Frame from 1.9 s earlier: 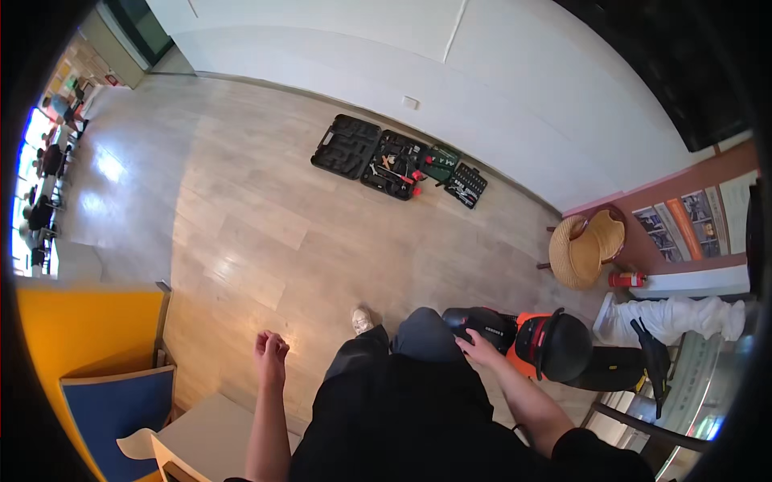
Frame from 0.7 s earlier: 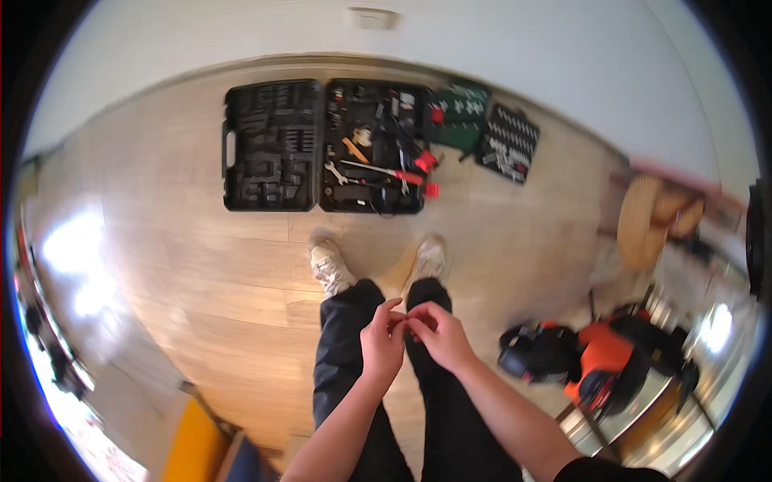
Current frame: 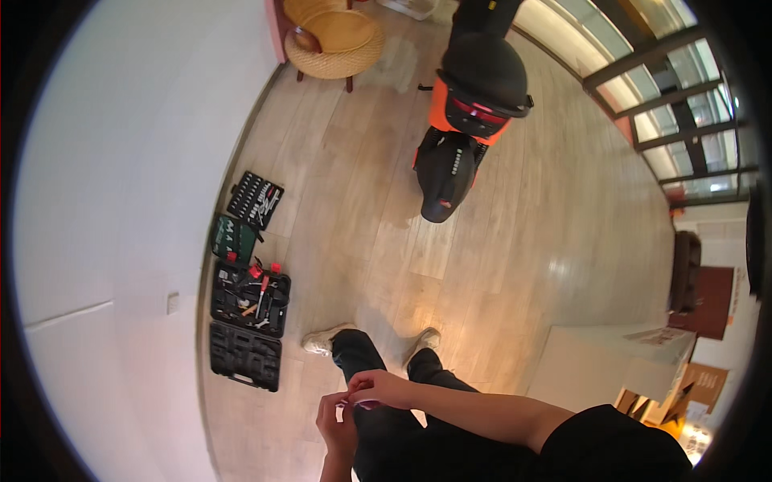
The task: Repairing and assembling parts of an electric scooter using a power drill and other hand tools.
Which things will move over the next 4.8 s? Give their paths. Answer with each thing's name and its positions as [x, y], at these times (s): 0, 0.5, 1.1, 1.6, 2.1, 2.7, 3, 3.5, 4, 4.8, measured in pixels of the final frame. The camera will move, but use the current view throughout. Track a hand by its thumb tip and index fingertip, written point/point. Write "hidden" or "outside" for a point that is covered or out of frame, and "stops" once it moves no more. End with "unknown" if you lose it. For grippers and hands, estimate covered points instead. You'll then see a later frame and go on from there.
small silver screw: hidden hidden hidden [284, 343] [266, 354] [250, 365] [248, 363] [249, 356] [250, 339] [248, 339]
small metal screw: hidden hidden hidden hidden hidden hidden hidden [235, 312] [246, 331] [243, 338]
left hand: [349, 402]/[346, 396] [484, 411]/[482, 403] [304, 405]/[303, 401] [287, 342]/[284, 338] [270, 358]/[268, 354] [251, 368]/[249, 364] [249, 365]/[245, 360] [249, 356]/[249, 355] [249, 342]/[250, 336] [249, 341]/[246, 336]
right hand: [350, 398]/[350, 397] [480, 400]/[479, 402] [452, 400]/[458, 388] [282, 301]/[286, 301] [243, 315]/[241, 316] [245, 311]/[244, 310] [245, 313]/[244, 311] [235, 313]/[235, 310] [243, 328]/[246, 330] [242, 333]/[240, 335]

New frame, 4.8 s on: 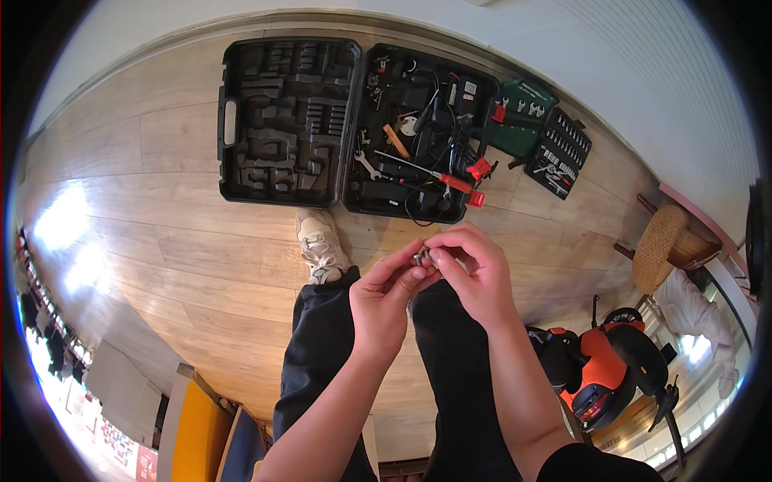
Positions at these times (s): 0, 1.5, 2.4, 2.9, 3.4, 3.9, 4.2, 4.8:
small silver screw: [417, 258] [411, 261] [403, 255] [396, 249] [396, 245] hidden hidden hidden
left hand: [418, 269]/[418, 241] [416, 266]/[413, 246] [407, 262]/[405, 246] [399, 255]/[394, 242] [400, 251]/[393, 238] [398, 249]/[400, 242] [402, 245]/[407, 244] [406, 249]/[413, 251]
right hand: [438, 251]/[431, 244] [426, 259]/[426, 243] [416, 261]/[414, 247] [415, 247]/[411, 237] [417, 246]/[411, 236] [420, 247]/[417, 235] [423, 250]/[413, 238] [426, 254]/[418, 241]

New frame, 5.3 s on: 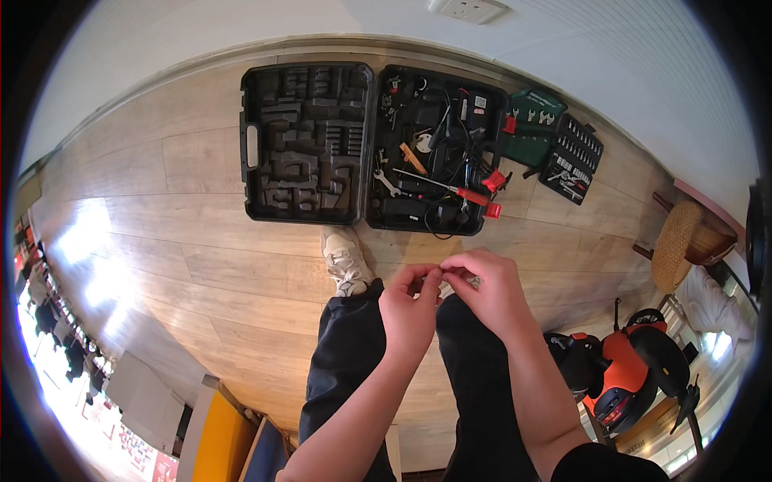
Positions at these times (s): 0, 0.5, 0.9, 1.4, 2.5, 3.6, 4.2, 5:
small metal screw: hidden [451, 273] [465, 269] [470, 273] stops
left hand: [436, 269]/[436, 270] [443, 275]/[445, 276] [457, 272]/[460, 268] [461, 273]/[462, 272] [463, 273]/[467, 268] [472, 283]/[476, 271] [464, 280]/[470, 267] [472, 284]/[469, 273]
right hand: [449, 276]/[448, 265] [455, 279]/[458, 265] [472, 275]/[476, 262] [476, 279]/[479, 267] [484, 275]/[482, 267] [484, 269]/[481, 263] [477, 268]/[475, 263] [485, 271]/[479, 266]

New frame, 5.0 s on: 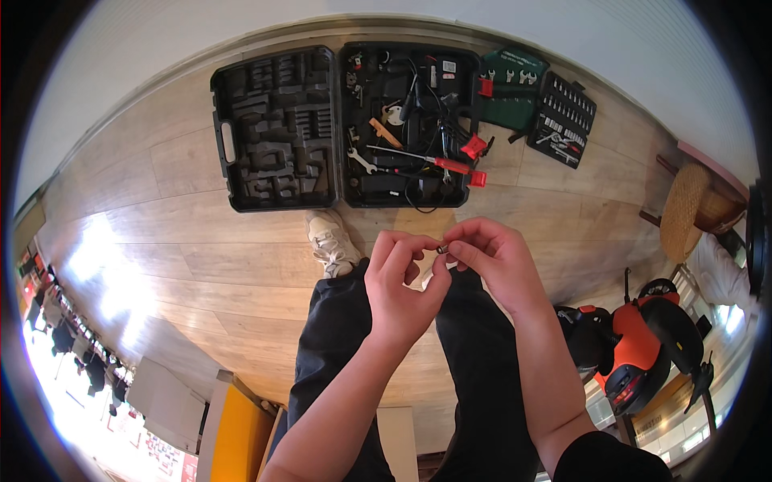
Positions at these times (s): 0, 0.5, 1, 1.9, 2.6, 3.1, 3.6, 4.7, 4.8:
small metal screw: [442, 249] [447, 250] [446, 254] [453, 262] [450, 260] hidden hidden hidden hidden
left hand: [439, 258]/[433, 247] [441, 261]/[438, 247] [441, 262]/[435, 250] [450, 272]/[443, 257] [448, 269]/[441, 254] [429, 266]/[418, 257] [409, 276]/[411, 268] [365, 247]/[368, 240] [365, 247]/[368, 240]
right hand: [453, 244]/[447, 239] [456, 249]/[454, 253] [454, 249]/[449, 255] [460, 259]/[455, 259] [455, 255]/[452, 262] [434, 223]/[438, 225] [374, 84]/[376, 81] [377, 80]/[374, 79] [371, 81]/[368, 79]

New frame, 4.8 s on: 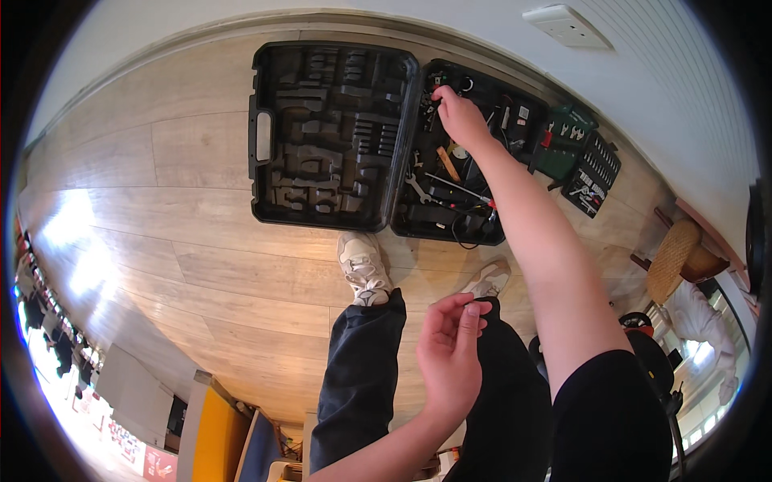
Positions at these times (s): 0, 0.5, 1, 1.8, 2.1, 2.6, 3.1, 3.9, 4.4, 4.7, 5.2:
left hand: [473, 306]/[471, 297] [476, 304]/[474, 297] [476, 302]/[474, 294] [476, 303]/[475, 295] [474, 303]/[472, 297] [475, 303]/[473, 295] [438, 286]/[433, 284] [545, 437]/[540, 431] outside outside outside
right hand: [440, 104]/[435, 100] [444, 103]/[437, 94] [435, 100]/[437, 98] [422, 116]/[425, 117] [424, 114]/[428, 112] [428, 117]/[428, 114] [466, 144]/[464, 152] [553, 425]/[552, 422] outside outside outside

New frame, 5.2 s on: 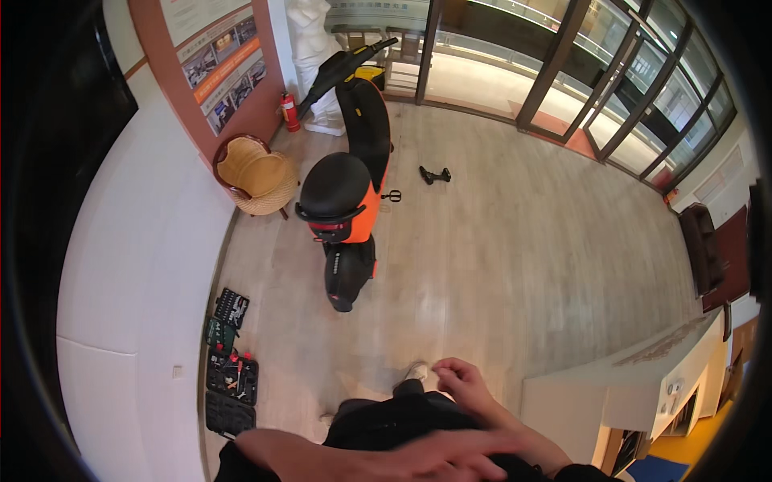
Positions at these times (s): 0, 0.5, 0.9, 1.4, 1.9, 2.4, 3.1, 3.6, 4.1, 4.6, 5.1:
left hand: outside/[512, 424] [587, 223]/[610, 175] [425, 147]/[423, 139] [397, 182]/[392, 179] [368, 189]/[353, 187] [370, 195]/[352, 191] [370, 196]/[351, 190] [369, 197]/[349, 192] [381, 191]/[358, 189] [380, 190]/[358, 188] unknown
right hand: [438, 372]/[433, 370] [500, 281]/[494, 285] [508, 185]/[506, 187] [459, 159]/[457, 161] [451, 187]/[450, 188] [448, 185]/[446, 186] [447, 184]/[446, 185] [447, 188]/[446, 188] [420, 168]/[419, 170] [374, 179]/[373, 180] [375, 187]/[374, 188]

